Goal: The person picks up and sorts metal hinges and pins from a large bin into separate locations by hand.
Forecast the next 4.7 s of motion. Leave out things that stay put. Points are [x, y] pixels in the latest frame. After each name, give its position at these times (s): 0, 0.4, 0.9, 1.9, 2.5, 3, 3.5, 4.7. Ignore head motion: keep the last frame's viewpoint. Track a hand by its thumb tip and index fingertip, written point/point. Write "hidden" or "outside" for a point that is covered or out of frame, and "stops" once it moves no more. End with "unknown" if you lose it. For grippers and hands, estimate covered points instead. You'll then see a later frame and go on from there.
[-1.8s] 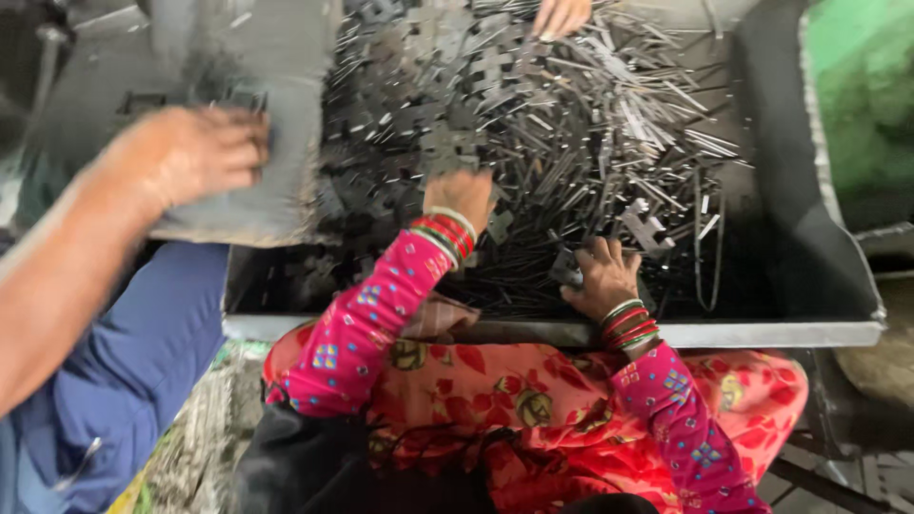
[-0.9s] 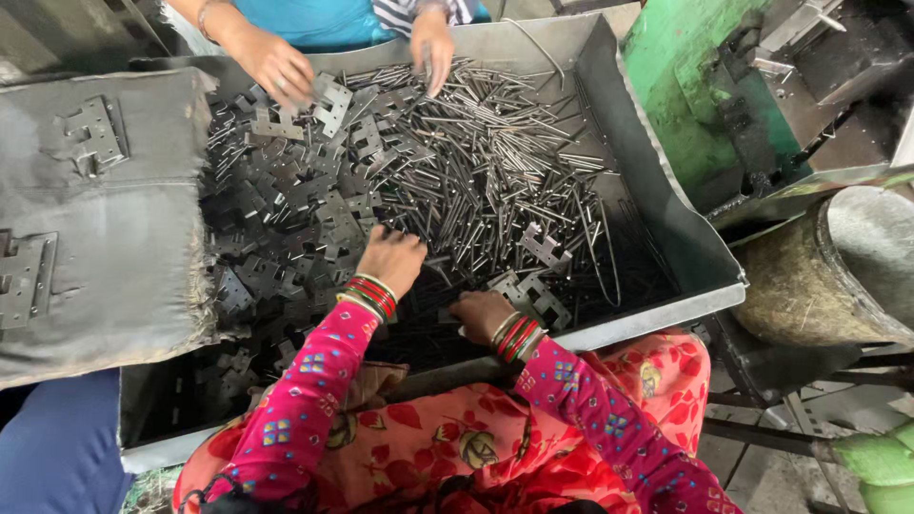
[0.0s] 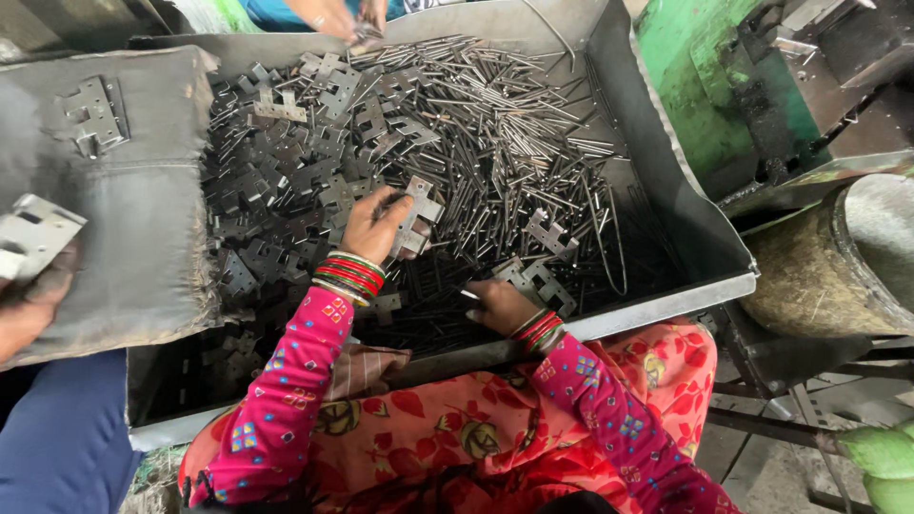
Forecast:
steel hinge leaf: [416, 216] [420, 217] [412, 210] [89, 217] [90, 238] [90, 238] [90, 238] hidden
steel hinge leaf: hidden hidden hidden hidden hidden hidden [386, 200] [75, 226]
notched metal hinge plate: hidden hidden hidden [540, 229] [553, 232] [484, 244] [504, 232] hidden
left hand: [409, 196]/[411, 202] [412, 201]/[418, 205] [406, 193]/[413, 196] [69, 228]/[68, 229] [385, 247]/[384, 244] [386, 240]/[372, 222] [405, 196]/[401, 184] [64, 228]/[52, 229]
right hand: [472, 318]/[472, 295] [472, 313]/[469, 303] [530, 245]/[527, 238] [537, 246]/[551, 226] [577, 230]/[558, 230] [477, 251]/[474, 236] [486, 234]/[489, 225] [537, 273]/[556, 265]

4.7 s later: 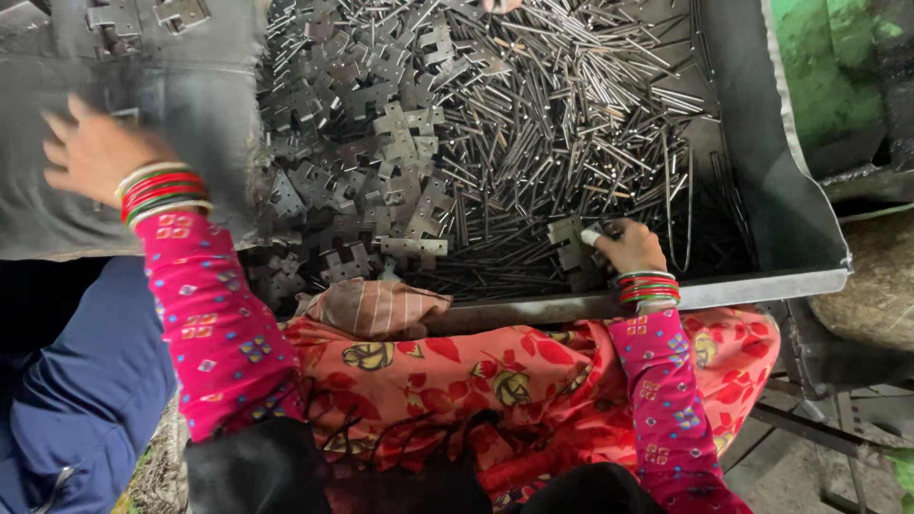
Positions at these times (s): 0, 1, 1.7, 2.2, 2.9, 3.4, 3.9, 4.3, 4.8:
steel hinge leaf: [123, 120] [123, 145] [123, 145] hidden hidden hidden hidden hidden hidden
steel hinge leaf: hidden hidden [487, 154] [431, 107] [134, 140] stops
steel hinge leaf: hidden hidden hidden hidden hidden hidden [484, 199] [472, 159] [479, 164]
notched metal hinge plate: [607, 233] [572, 186] [619, 233] hidden hidden hidden hidden hidden hidden
notched metal hinge plate: hidden hidden hidden hidden hidden [559, 243] [566, 236] [663, 179] [539, 206]
left hand: [113, 121]/[101, 120] [455, 183]/[446, 163] [485, 151]/[483, 147] [411, 148]/[410, 128] [414, 175]/[403, 164] [437, 236]/[436, 231] [481, 190]/[480, 180] [477, 163]/[477, 142] [471, 169]/[476, 148]
right hand: [589, 237]/[611, 231] [555, 191]/[561, 174] [630, 204]/[616, 208] [551, 238]/[571, 220] [581, 235]/[595, 228] [562, 251]/[585, 232] [559, 247]/[574, 225] [679, 208]/[695, 190] [532, 215]/[542, 201]

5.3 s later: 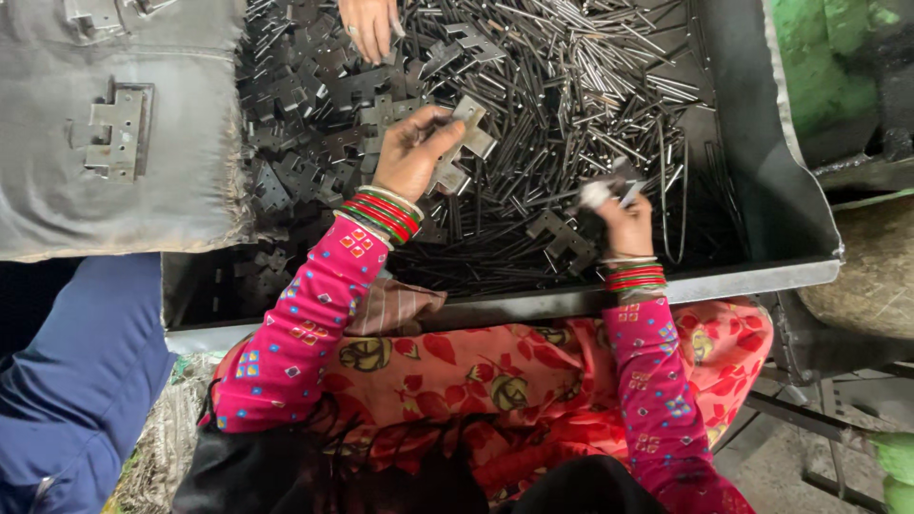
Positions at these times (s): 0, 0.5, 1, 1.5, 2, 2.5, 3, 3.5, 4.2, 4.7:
steel hinge leaf: [461, 144] [514, 222] [374, 154] [197, 68] [120, 81] [106, 137] stops
steel hinge leaf: hidden hidden hidden hidden hidden hidden hidden [474, 201] [476, 158] [474, 170]
notched metal hinge plate: hidden hidden [545, 230] [557, 233] [551, 226] [538, 235] [595, 234] [484, 255] [576, 231] [545, 168]
left hand: [463, 129]/[465, 122] [526, 235]/[506, 195] [251, 86]/[226, 60] [200, 109]/[180, 89] [119, 113]/[97, 86] [225, 113]/[202, 99] [432, 222]/[433, 216] [463, 203]/[455, 201] [471, 165]/[475, 157] [461, 182]/[463, 159]
right hand: [586, 195]/[586, 190] [540, 198]/[514, 201] [556, 249]/[565, 222] [544, 244]/[561, 227] [547, 237]/[554, 228] [551, 241]/[559, 234] [590, 226]/[578, 211] [494, 269]/[492, 253] [578, 207]/[560, 199] [531, 172]/[545, 159]

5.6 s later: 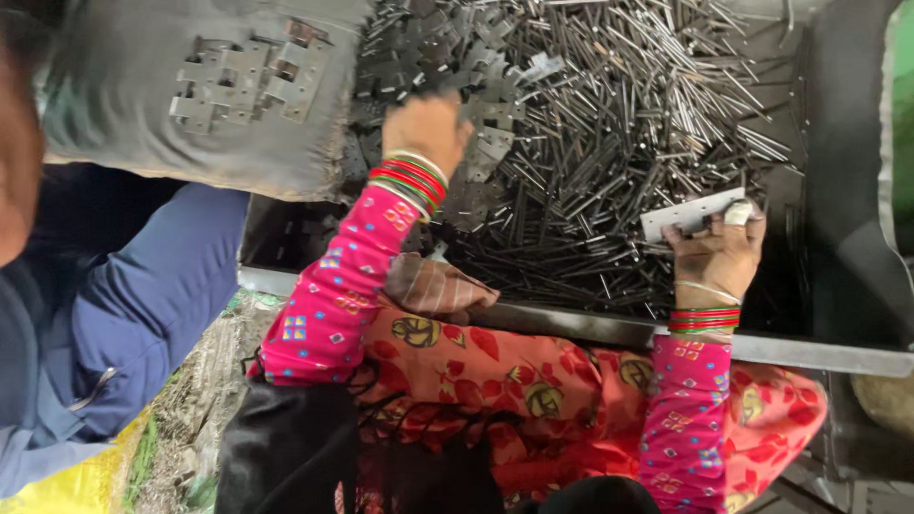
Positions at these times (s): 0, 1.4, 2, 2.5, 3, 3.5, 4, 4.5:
steel hinge leaf: hidden [563, 165] [602, 249] [283, 11] [292, 44] hidden hidden hidden
notched metal hinge plate: [693, 216] [532, 258] hidden hidden hidden hidden hidden hidden
left hand: [461, 130]/[440, 115] [549, 155]/[551, 143] [600, 262]/[592, 228] [293, 47]/[287, 42] [504, 137]/[491, 111] [536, 279]/[569, 224] [533, 272]/[560, 235] [541, 261]/[558, 234]
right hand: [738, 210]/[735, 204] [536, 270]/[541, 254] [621, 232]/[591, 227] [556, 268]/[564, 249] [561, 271]/[572, 251] [705, 277]/[727, 271] [701, 274]/[694, 262] [860, 320]/[829, 288]

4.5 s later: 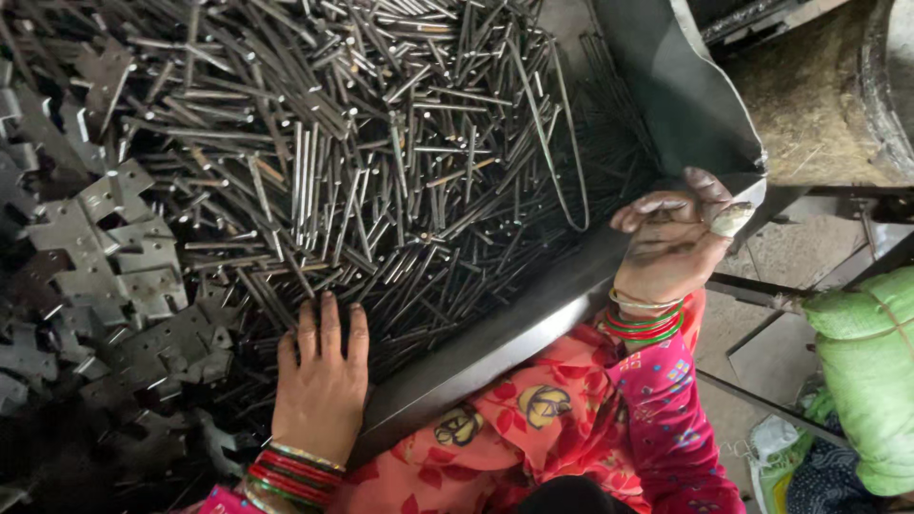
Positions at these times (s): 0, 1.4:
right hand: [745, 218]/[693, 176] [607, 162]/[614, 148]

